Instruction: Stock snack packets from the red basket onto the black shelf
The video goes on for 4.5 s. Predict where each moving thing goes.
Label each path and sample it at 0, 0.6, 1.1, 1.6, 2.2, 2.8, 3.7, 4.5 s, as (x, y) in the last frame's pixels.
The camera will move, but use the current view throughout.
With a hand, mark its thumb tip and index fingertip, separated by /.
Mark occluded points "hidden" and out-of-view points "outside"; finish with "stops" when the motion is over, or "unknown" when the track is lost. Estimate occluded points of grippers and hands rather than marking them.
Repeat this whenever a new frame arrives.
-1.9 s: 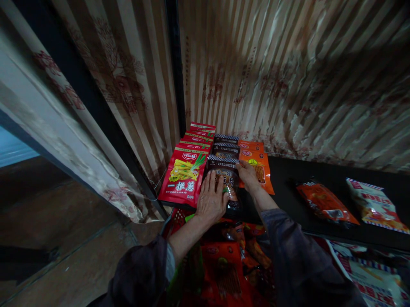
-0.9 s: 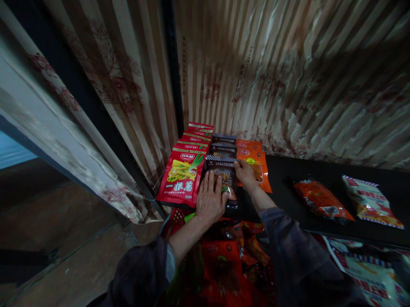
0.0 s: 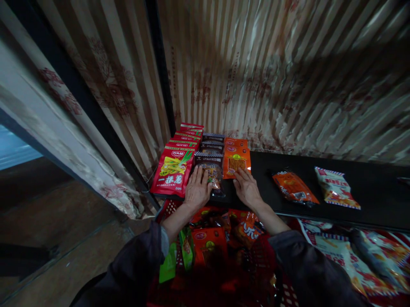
orange snack packet with clear window: (211, 252) (211, 252) (211, 252) (211, 252) (213, 252) (212, 251) (219, 232) (221, 231)
right hand: (235, 180)/(231, 173) (233, 180)/(230, 176) (233, 178)/(229, 176) (235, 184)/(229, 177) (230, 246)/(223, 238) (226, 245)/(227, 240) (231, 237)/(226, 235) (235, 237)/(230, 237)

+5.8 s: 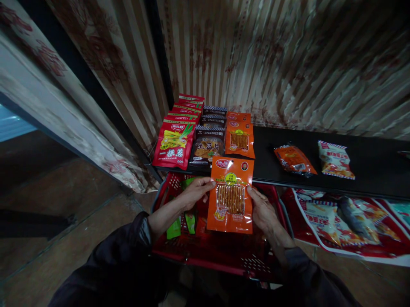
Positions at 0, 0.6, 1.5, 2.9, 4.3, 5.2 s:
orange snack packet with clear window: (231, 195) (234, 188) (230, 170) (229, 190) (227, 201) (231, 204)
left hand: (219, 184)/(220, 188) (224, 197)/(222, 195) (222, 191)/(223, 177) (233, 196)/(220, 166) (218, 183)/(226, 188) (220, 196)/(226, 188)
right hand: (247, 188)/(243, 187) (253, 184)/(249, 183) (242, 197)/(239, 188) (243, 213)/(237, 204) (255, 191)/(248, 184) (252, 190)/(251, 186)

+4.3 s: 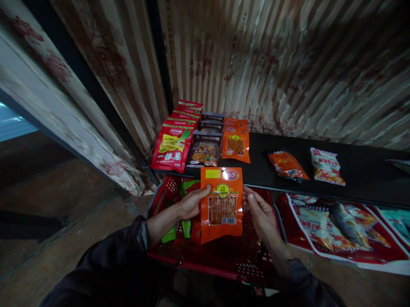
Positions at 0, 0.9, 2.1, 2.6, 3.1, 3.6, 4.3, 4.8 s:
orange snack packet with clear window: (222, 205) (225, 207) (221, 191) (225, 187) (225, 186) (226, 185) (225, 189) (245, 189)
left hand: (213, 186)/(221, 192) (215, 200)/(221, 192) (209, 189)/(214, 180) (215, 209)/(223, 190) (216, 208)/(222, 189) (220, 206)/(225, 190) (223, 214)/(227, 191) (234, 226)/(238, 191)
right hand: (248, 195)/(243, 189) (246, 194)/(246, 190) (237, 204)/(236, 189) (240, 200)/(241, 185) (240, 200)/(241, 185) (241, 200)/(245, 184) (241, 202)/(237, 192) (231, 233)/(230, 202)

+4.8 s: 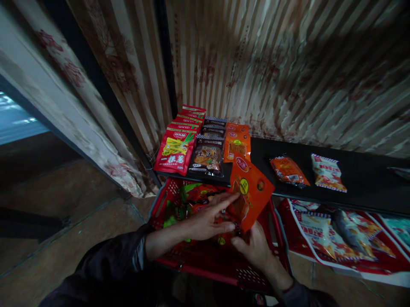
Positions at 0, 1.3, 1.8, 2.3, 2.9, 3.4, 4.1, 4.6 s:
orange snack packet with clear window: (247, 193) (257, 173) (244, 141) (239, 149) (238, 150) (239, 150) (238, 150) (238, 153)
left hand: (236, 229)/(240, 194) (237, 187)/(241, 187) (231, 151)/(234, 147) (230, 158)/(230, 159) (231, 159)/(231, 161) (232, 162)/(232, 162) (234, 164)/(233, 166) (212, 210)/(216, 207)
right hand: (232, 236)/(232, 206) (266, 191)/(262, 188) (251, 150)/(250, 151) (244, 157)/(244, 161) (245, 161)/(247, 157) (246, 161)/(248, 155) (244, 159)/(244, 153) (229, 209)/(225, 206)

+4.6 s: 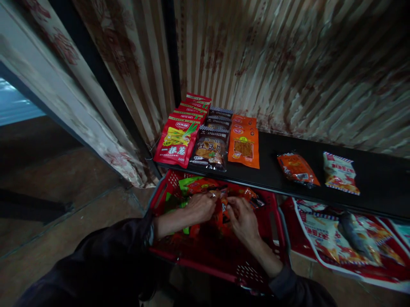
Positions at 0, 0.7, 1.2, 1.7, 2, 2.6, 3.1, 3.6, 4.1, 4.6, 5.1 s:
orange snack packet with clear window: (211, 223) (210, 218) (225, 200) (227, 194) (219, 197) (221, 193) (225, 189) (224, 187) (229, 185) (235, 181) (235, 182)
left hand: (213, 205)/(217, 203) (207, 226)/(211, 219) (216, 195)/(216, 198) (214, 176)/(216, 178) (209, 170)/(211, 172) (213, 177)/(213, 175) (220, 178)/(218, 176) (218, 177)/(217, 175) (219, 194)/(222, 182) (223, 203)/(228, 188) (223, 197)/(212, 165)
right hand: (230, 206)/(227, 202) (224, 224)/(219, 228) (244, 202)/(242, 194) (234, 209)/(229, 206) (229, 214)/(224, 209) (234, 209)/(229, 206) (238, 213)/(234, 207) (236, 215)/(233, 207) (240, 213)/(239, 204) (242, 210)/(243, 201) (242, 212)/(238, 209)

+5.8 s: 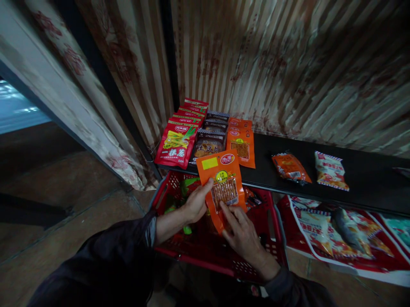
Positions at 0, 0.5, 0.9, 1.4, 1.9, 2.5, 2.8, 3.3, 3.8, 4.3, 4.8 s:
orange snack packet with clear window: (223, 188) (224, 201) (226, 209) (229, 205) (222, 182) (227, 179) (229, 182) (244, 187) (241, 185) (229, 191) (225, 188)
left hand: (217, 178)/(223, 179) (218, 182)/(223, 189) (221, 188)/(228, 197) (224, 193)/(225, 194) (210, 174)/(213, 171) (224, 199)/(225, 180) (229, 202)/(231, 184) (237, 217)/(242, 188) (214, 182)/(214, 179) (216, 180)/(217, 180) (213, 176)/(214, 178)
right hand: (225, 223)/(221, 202) (249, 197)/(244, 190) (249, 196)/(246, 195) (254, 195)/(248, 192) (235, 208)/(231, 199) (240, 201)/(241, 190) (238, 206)/(237, 192) (238, 215)/(240, 199) (254, 200)/(249, 196) (246, 204)/(240, 199) (238, 208)/(235, 196)

